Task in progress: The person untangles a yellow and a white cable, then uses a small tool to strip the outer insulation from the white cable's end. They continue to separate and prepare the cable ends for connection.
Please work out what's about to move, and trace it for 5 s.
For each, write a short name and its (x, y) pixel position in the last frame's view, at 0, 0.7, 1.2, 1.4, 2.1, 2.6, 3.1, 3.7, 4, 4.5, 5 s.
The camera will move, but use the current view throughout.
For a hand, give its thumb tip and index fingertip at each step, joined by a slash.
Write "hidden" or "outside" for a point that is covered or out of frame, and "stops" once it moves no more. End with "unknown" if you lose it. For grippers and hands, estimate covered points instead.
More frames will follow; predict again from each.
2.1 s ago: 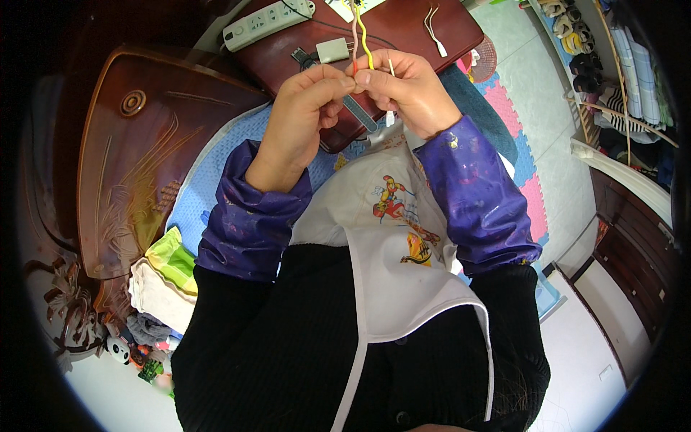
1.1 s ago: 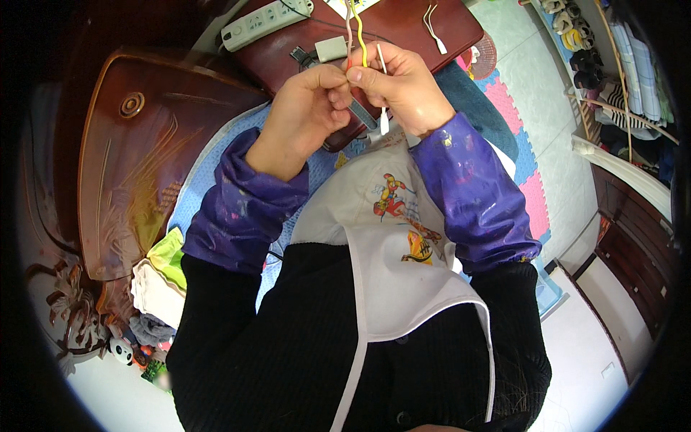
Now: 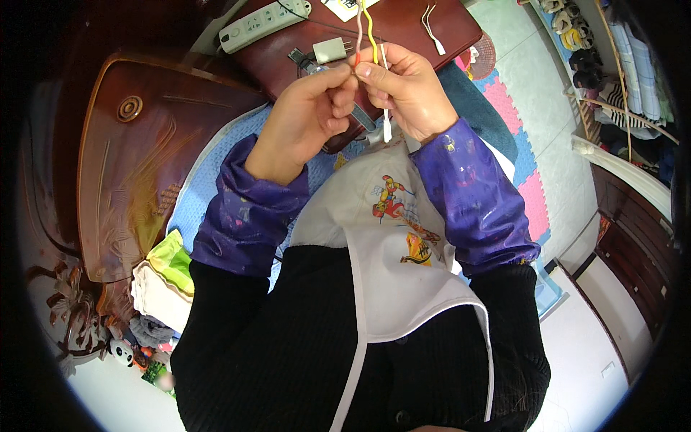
short white two-wire connector cable: (387, 116) (387, 124) (393, 115) (391, 119) (393, 115) (392, 115) (392, 127) (390, 131) (389, 133) (398, 131) (393, 135)
left hand: (338, 69)/(351, 78) (348, 77)/(347, 74) (334, 69)/(338, 61) (341, 81)/(354, 66) (343, 70)/(349, 77) (350, 65)/(356, 75) (362, 61)/(382, 64) (368, 68)/(381, 67) (366, 66)/(383, 69) (364, 69)/(374, 72) (361, 72)/(373, 81)
right hand: (361, 65)/(355, 63) (369, 69)/(354, 63) (369, 70)/(358, 61) (367, 71)/(355, 63) (361, 76)/(353, 65) (368, 70)/(360, 63) (388, 73)/(399, 72) (385, 74)/(394, 73) (386, 77)/(393, 71) (385, 80)/(397, 70) (395, 78)/(386, 78)

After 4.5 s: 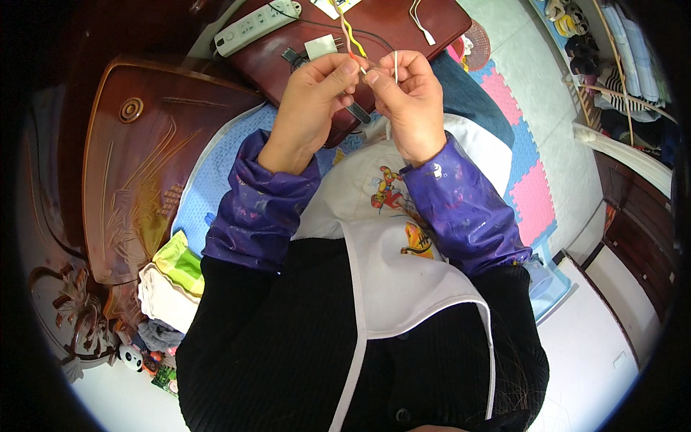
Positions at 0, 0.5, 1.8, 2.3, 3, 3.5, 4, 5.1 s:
short white two-wire connector cable: (389, 121) (384, 126) (388, 129) (384, 116) (385, 112) (378, 109) (381, 106) (379, 112)
left hand: (352, 63)/(362, 66) (350, 67)/(362, 75) (337, 33)/(337, 30) (340, 39)/(343, 26) (333, 28)/(343, 31) (340, 40)/(340, 38) (352, 45)/(349, 37) (347, 52)/(344, 38)
right hand: (372, 72)/(384, 62) (383, 70)/(374, 71) (376, 79)/(374, 73) (377, 69)/(363, 62) (338, 57)/(343, 58) (358, 55)/(357, 60) (353, 61)/(357, 64) (348, 67)/(352, 65)

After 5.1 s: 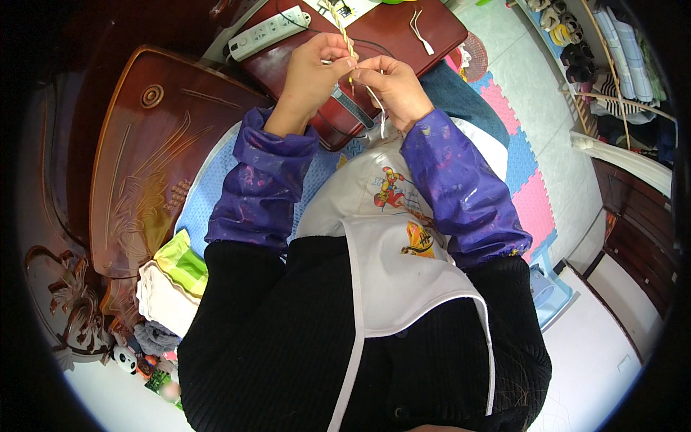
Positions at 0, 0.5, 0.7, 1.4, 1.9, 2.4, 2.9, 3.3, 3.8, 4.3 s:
left hand: (353, 59)/(351, 47) (354, 59)/(354, 49) (352, 59)/(353, 51) (351, 70)/(354, 50) (352, 70)/(357, 52) (354, 72)/(358, 62) (355, 73)/(361, 69) (360, 81)/(361, 72) (367, 79)/(366, 70) (369, 72)/(367, 66)
right hand: (355, 74)/(358, 72) (365, 71)/(357, 72) (357, 71)/(356, 75) (359, 79)/(360, 79) (358, 81)/(356, 79) (361, 81)/(360, 82) (365, 88)/(365, 89) (368, 94)/(380, 92) (376, 88)/(379, 95) (384, 88)/(388, 81)

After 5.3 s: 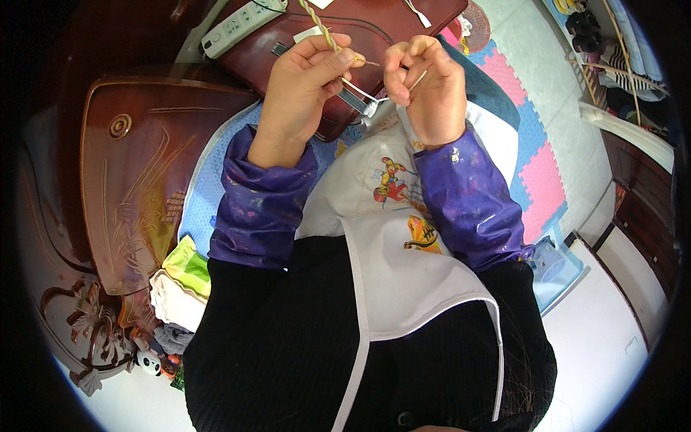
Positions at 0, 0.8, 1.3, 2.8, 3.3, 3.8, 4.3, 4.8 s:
twisted yellow and pink cable: (325, 32) (339, 23) (341, 24) (332, 30) (324, 15) (316, 11) hidden hidden
short white two-wire connector cable: (374, 99) (361, 95) (369, 92) (372, 101) (385, 87) (363, 64) (374, 64) (376, 74)
left hand: (348, 53)/(347, 43) (355, 40)/(360, 33) (358, 35)/(360, 31) (347, 59)/(351, 48) (348, 51)/(351, 43) (357, 46)/(358, 38) stops
right hand: (431, 50)/(411, 50) (400, 28)/(384, 41) (392, 29)/(389, 33) (371, 53)/(361, 50) (365, 42)/(365, 44) (371, 49)/(368, 34) (366, 56)/(370, 45) (364, 52)/(369, 50)

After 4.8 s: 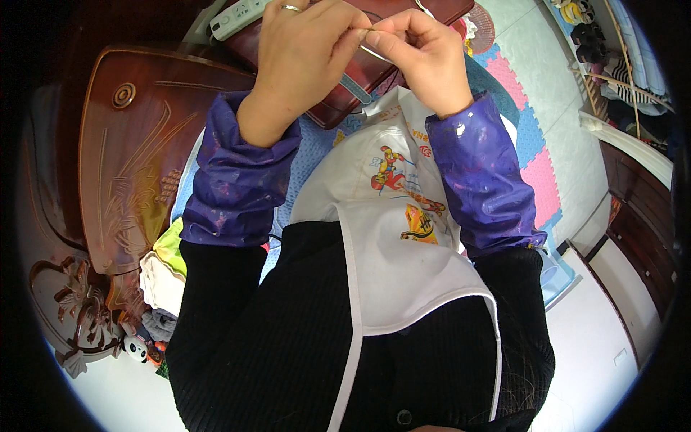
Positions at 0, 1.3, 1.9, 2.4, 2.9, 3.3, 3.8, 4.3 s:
twisted yellow and pink cable: hidden hidden (337, 22) (338, 32) (347, 38) (354, 50) outside (357, 49)
short white two-wire connector cable: (383, 59) (383, 39) (367, 50) (395, 86) (388, 79) (396, 86) (386, 103) (382, 98)
left hand: (365, 32)/(370, 23) (366, 31)/(364, 22) (359, 30)/(356, 20) (356, 41)/(357, 30) (355, 30)/(359, 25) (360, 38)/(352, 33) (354, 52)/(356, 40) (356, 42)/(358, 33)
right hand: (374, 39)/(378, 38) (374, 37)/(376, 23) (370, 37)/(377, 28) (368, 42)/(362, 42) (360, 48)/(359, 43) (366, 48)/(366, 48) (369, 44)/(369, 55) (372, 43)/(366, 51)

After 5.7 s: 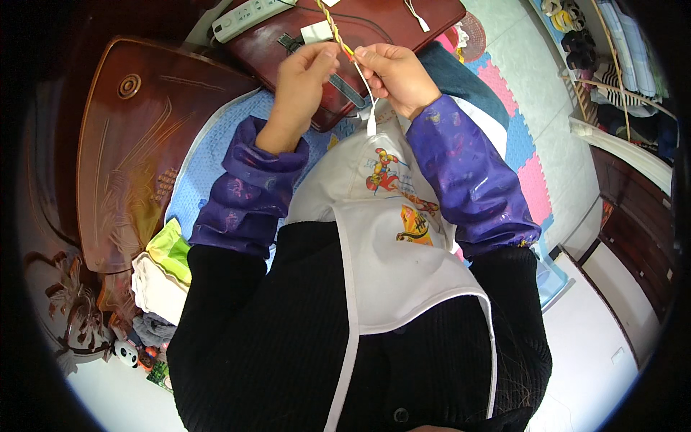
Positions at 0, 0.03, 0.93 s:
twisted yellow and pink cable: (334, 28) (332, 28) (353, 13)
short white two-wire connector cable: (373, 104) (372, 103) (381, 60)
left hand: (331, 48)/(337, 45) (336, 52)/(342, 49) (339, 69)/(341, 60)
right hand: (359, 51)/(357, 62) (357, 52)/(355, 64) (416, 50)/(407, 45)

